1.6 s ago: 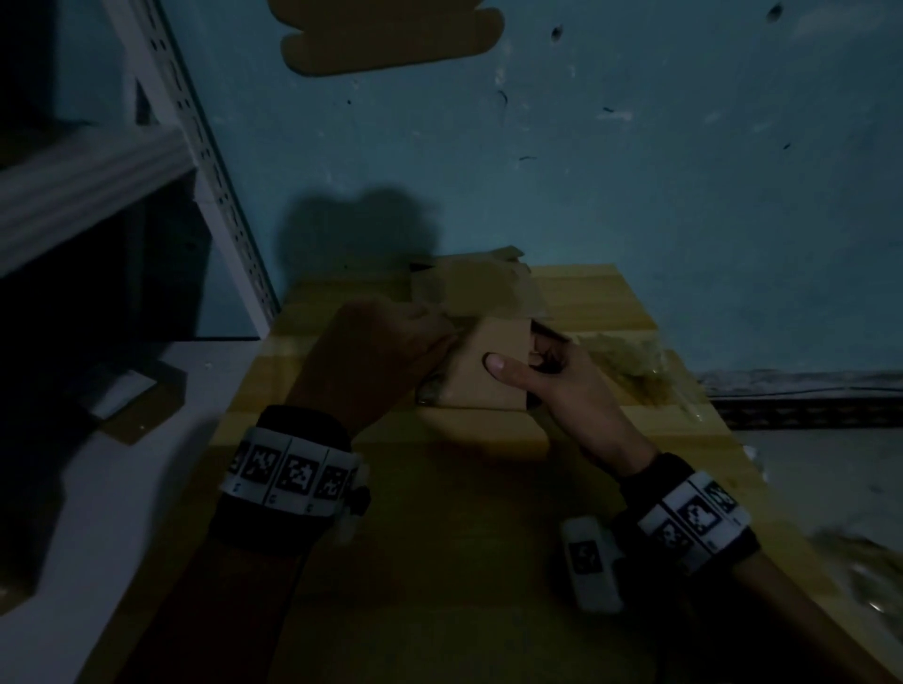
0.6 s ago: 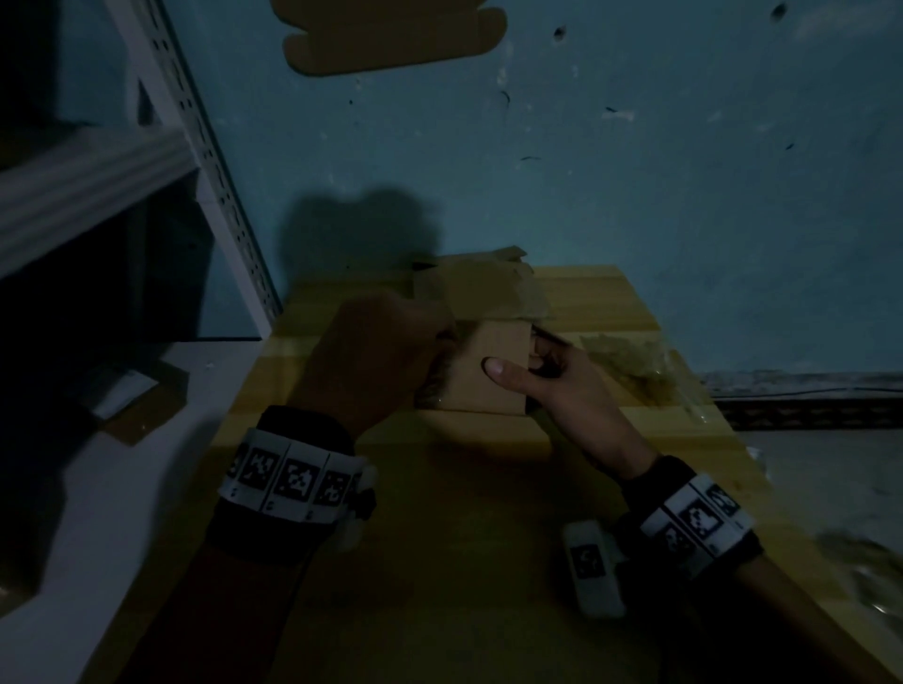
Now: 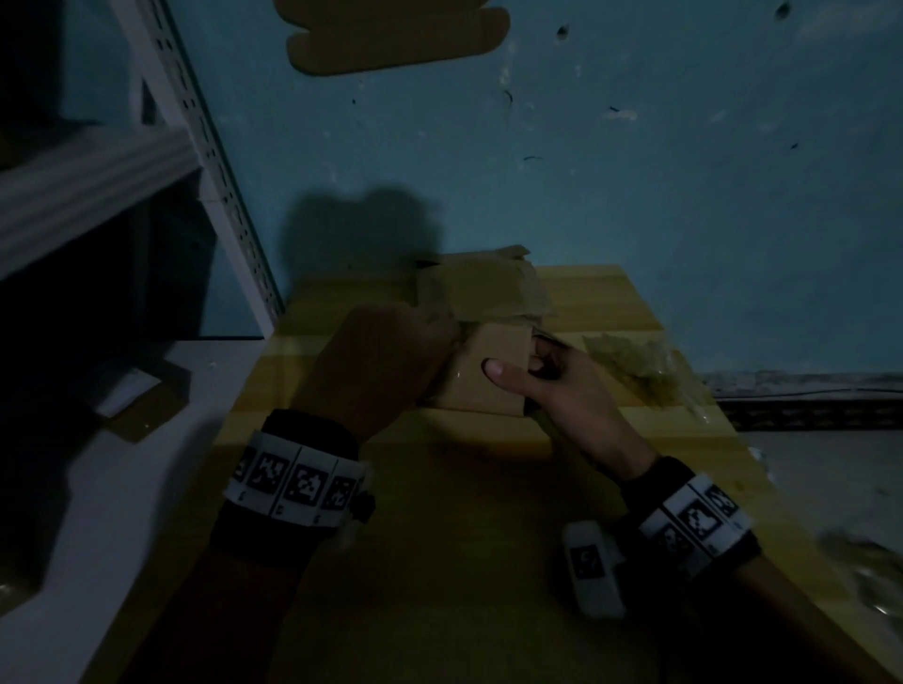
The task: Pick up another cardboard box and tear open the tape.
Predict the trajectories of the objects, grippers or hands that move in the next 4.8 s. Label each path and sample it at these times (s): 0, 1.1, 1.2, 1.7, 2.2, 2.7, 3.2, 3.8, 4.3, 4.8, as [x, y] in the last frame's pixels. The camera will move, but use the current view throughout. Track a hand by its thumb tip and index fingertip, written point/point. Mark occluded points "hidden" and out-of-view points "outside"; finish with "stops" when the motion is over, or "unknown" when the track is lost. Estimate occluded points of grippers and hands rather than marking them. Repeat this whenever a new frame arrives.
taped brown cardboard box: [484, 368] [481, 369] [483, 368] [492, 382] [489, 387] [485, 389] [482, 396] [485, 399] [501, 394] [506, 378]
left hand: [441, 346]/[437, 348] [446, 323]/[443, 328] [450, 321]/[446, 323] [479, 354]/[463, 321] [481, 360]/[479, 329] [465, 340]/[475, 323] [448, 347]/[477, 328] [439, 352]/[464, 339] [455, 333]/[475, 332] [455, 306]/[462, 322]
right hand: [492, 364]/[493, 355] [499, 365]/[494, 343] [505, 363]/[496, 339] [521, 375]/[501, 346] [517, 382]/[497, 352] [512, 385]/[496, 355] [510, 388]/[490, 360] [515, 385]/[490, 361] [548, 375]/[514, 360] [545, 349]/[520, 350]

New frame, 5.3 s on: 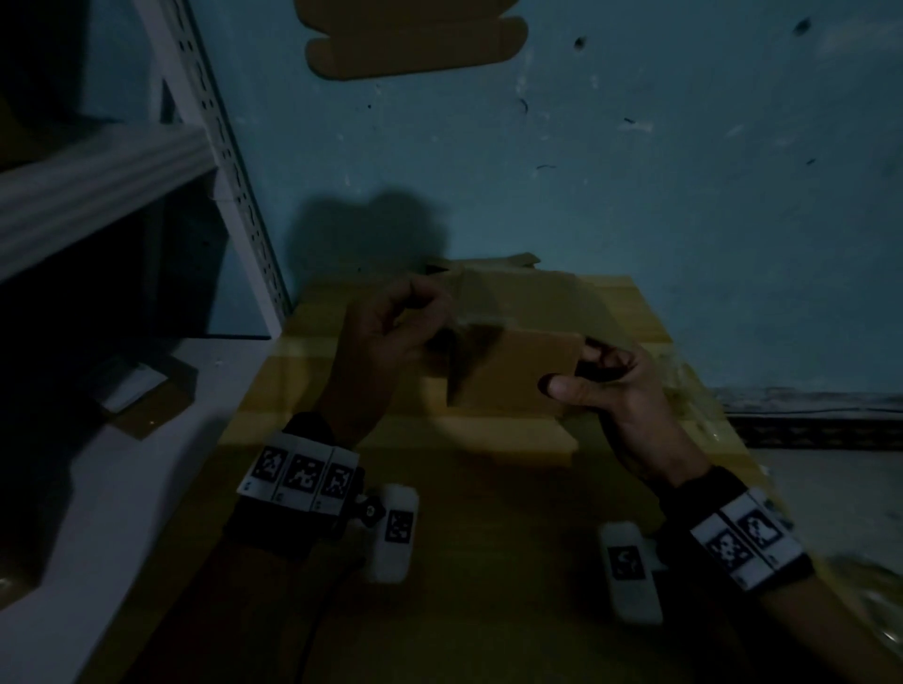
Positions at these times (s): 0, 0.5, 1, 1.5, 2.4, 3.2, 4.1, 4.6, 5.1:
taped brown cardboard box: [522, 346] [544, 312] [555, 304] [531, 324] [537, 326] [536, 324] [548, 322] stops
left hand: [440, 304]/[450, 314] [465, 333]/[440, 330] [426, 319]/[431, 288] [485, 360]/[484, 348] [501, 373]/[478, 370] [490, 357]/[490, 330] [495, 354]/[476, 364] [500, 354]/[482, 361] [481, 350]/[474, 361]
right hand: [549, 385]/[539, 349] [549, 396]/[551, 349] [551, 395]/[559, 370] [525, 417]/[536, 393] [534, 426]/[541, 394] [527, 414]/[530, 369] [533, 406]/[538, 354] [534, 405]/[540, 358] [536, 406]/[542, 363]

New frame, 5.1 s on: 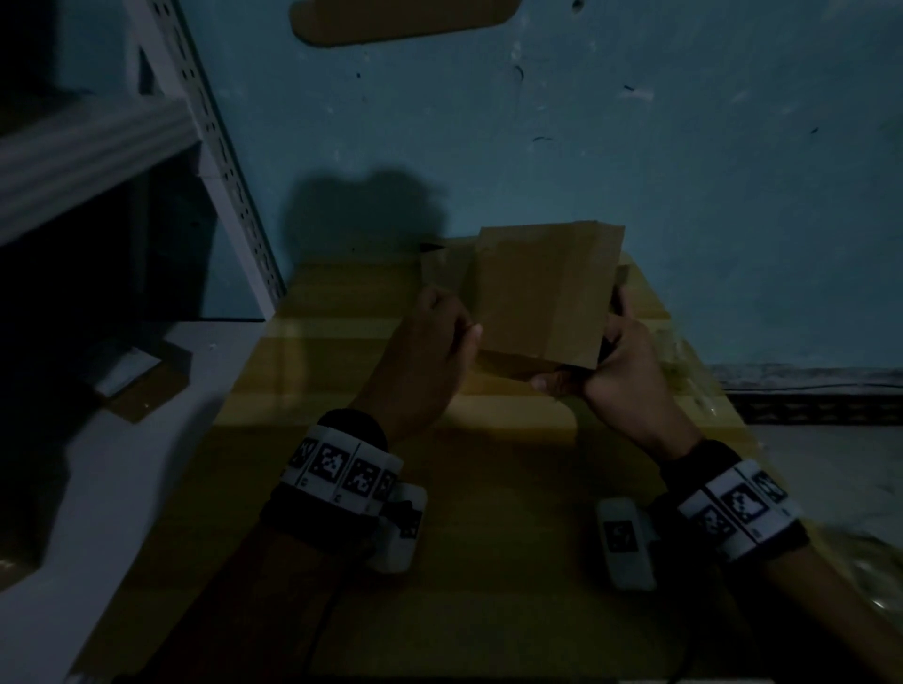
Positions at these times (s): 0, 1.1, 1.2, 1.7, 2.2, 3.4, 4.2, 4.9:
taped brown cardboard box: [546, 298] [548, 285] [553, 284] [570, 273] [572, 268] [562, 277] [566, 279] [556, 276]
left hand: [476, 326]/[470, 337] [501, 350]/[457, 348] [494, 350]/[463, 353] [460, 322]/[453, 332] [469, 287]/[459, 290] [451, 302]/[458, 342] [465, 314]/[473, 346] [452, 313]/[468, 339]
right hand: [532, 382]/[538, 339] [548, 375]/[549, 338] [552, 371]/[554, 335] [563, 362]/[569, 316] [570, 360]/[571, 319] [561, 361]/[566, 318] [601, 305]/[576, 309] [585, 322]/[577, 298]

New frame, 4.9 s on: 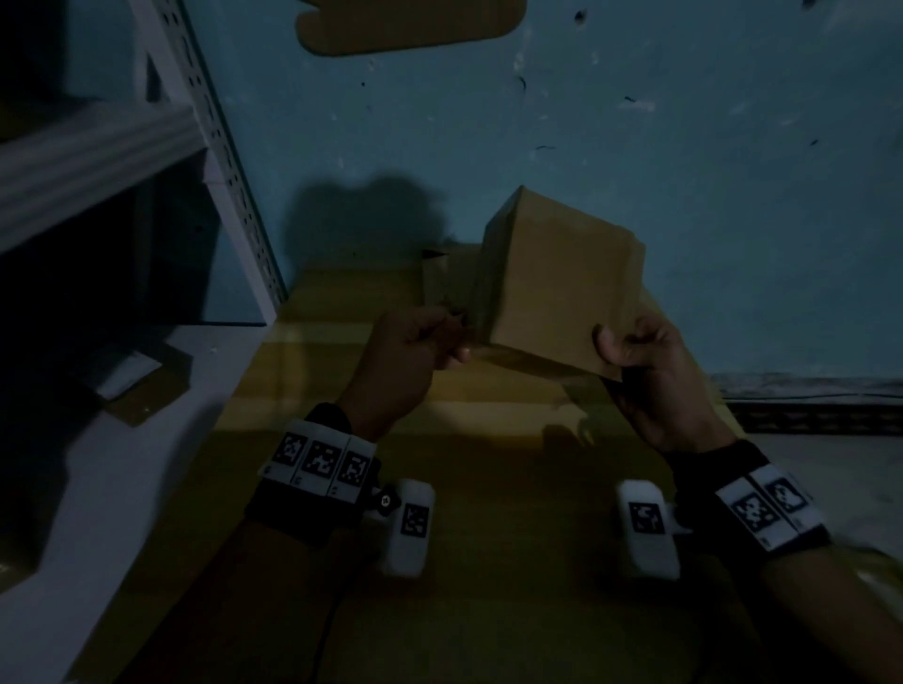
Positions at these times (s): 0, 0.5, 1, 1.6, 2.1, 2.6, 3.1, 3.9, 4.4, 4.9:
taped brown cardboard box: [557, 285] [537, 277] [582, 293] [589, 293] [569, 299] [565, 303] [568, 305] [571, 301] [591, 297] [598, 287]
left hand: [454, 320]/[469, 347] [451, 294]/[463, 289] [519, 343]/[507, 369] [507, 345]/[533, 356] [551, 368]/[496, 371] [548, 387]/[501, 368] [537, 375]/[493, 383] [542, 378]/[509, 404] [508, 317]/[489, 369] [463, 292]/[450, 356]
right hand: [586, 331]/[578, 307] [553, 348]/[588, 292] [550, 324]/[600, 285] [565, 324]/[610, 288] [551, 335]/[592, 287] [539, 333]/[589, 289] [546, 337]/[606, 286] [546, 332]/[606, 289] [574, 326]/[600, 289] [591, 312]/[589, 287]

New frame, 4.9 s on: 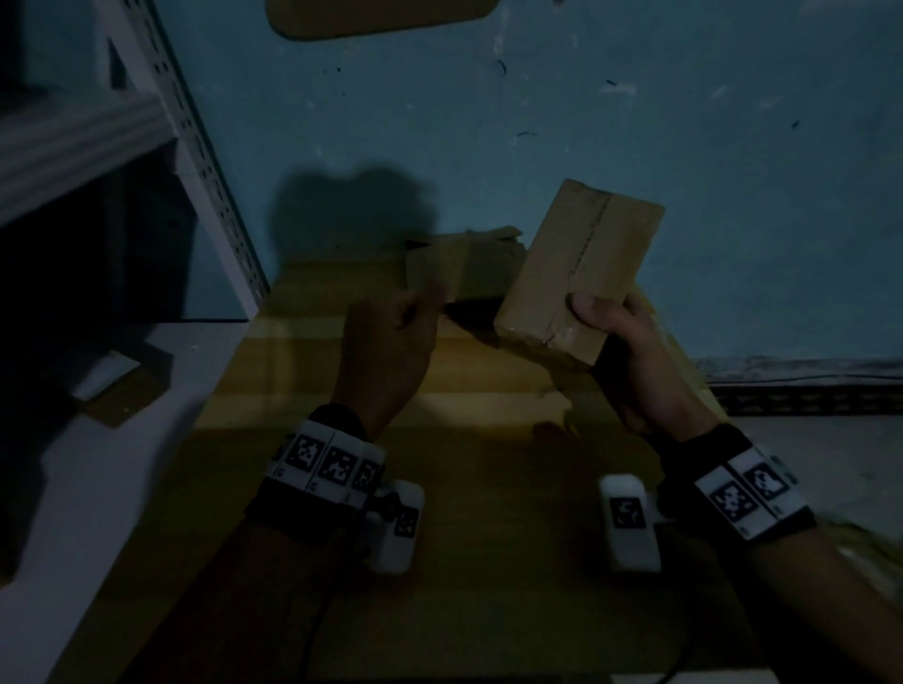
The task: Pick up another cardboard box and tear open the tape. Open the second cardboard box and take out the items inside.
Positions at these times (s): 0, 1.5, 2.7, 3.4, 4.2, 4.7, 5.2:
taped brown cardboard box: [580, 274] [662, 252] [658, 247] [552, 263] [489, 288] [493, 291] [486, 281]
scrap of clear tape: hidden [565, 362] [540, 431] [538, 440] stops
left hand: [443, 282]/[431, 347] [561, 390]/[553, 372] [551, 424]/[544, 384] [484, 279]/[501, 293] [504, 320]/[447, 279] [505, 327]/[465, 274] [508, 321]/[455, 275]
right hand: [572, 298]/[571, 274] [686, 275]/[641, 251] [686, 267]/[642, 243] [608, 278]/[553, 261] [529, 345]/[534, 291] [542, 348]/[535, 296] [560, 340]/[541, 283]

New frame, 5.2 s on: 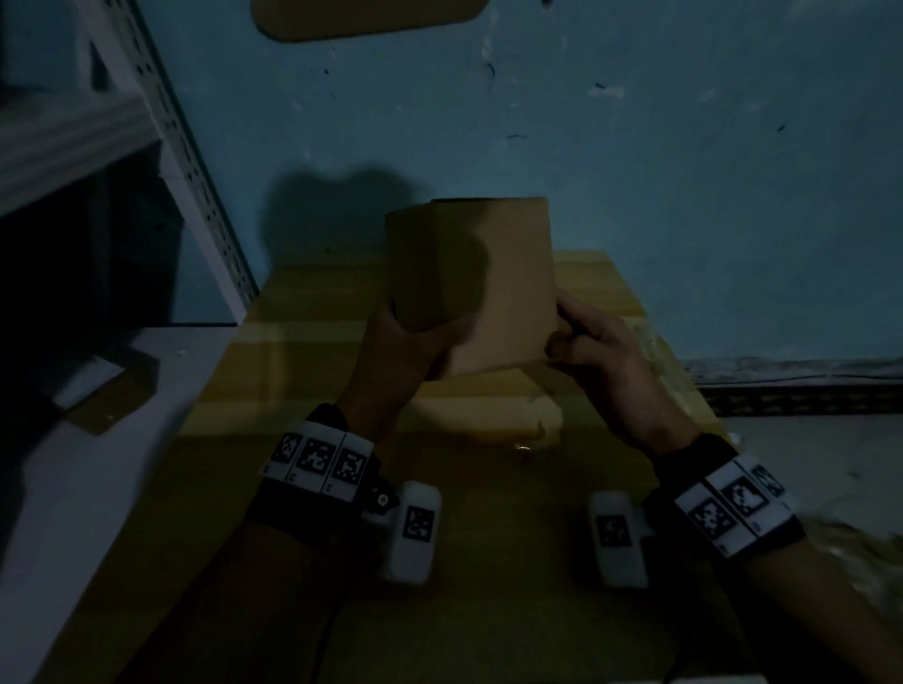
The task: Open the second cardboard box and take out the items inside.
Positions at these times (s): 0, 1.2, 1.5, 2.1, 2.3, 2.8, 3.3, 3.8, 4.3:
taped brown cardboard box: [474, 285] [474, 290] [457, 276] [454, 269] [460, 271] [456, 275] [468, 285] [461, 273] [454, 278]
left hand: [495, 326]/[443, 279] [498, 326]/[432, 275] [488, 312]/[422, 266] [452, 302]/[442, 282] [453, 304]/[451, 289] [468, 304]/[426, 272] [483, 316]/[437, 279] [486, 314]/[427, 268] [489, 319]/[414, 272]
right hand: [549, 344]/[529, 287] [530, 347]/[533, 357] [544, 333]/[543, 342] [560, 327]/[558, 338] [573, 326]/[568, 334] [523, 330]/[530, 296] [531, 343]/[517, 308] [534, 330]/[516, 320] [520, 335]/[523, 350]

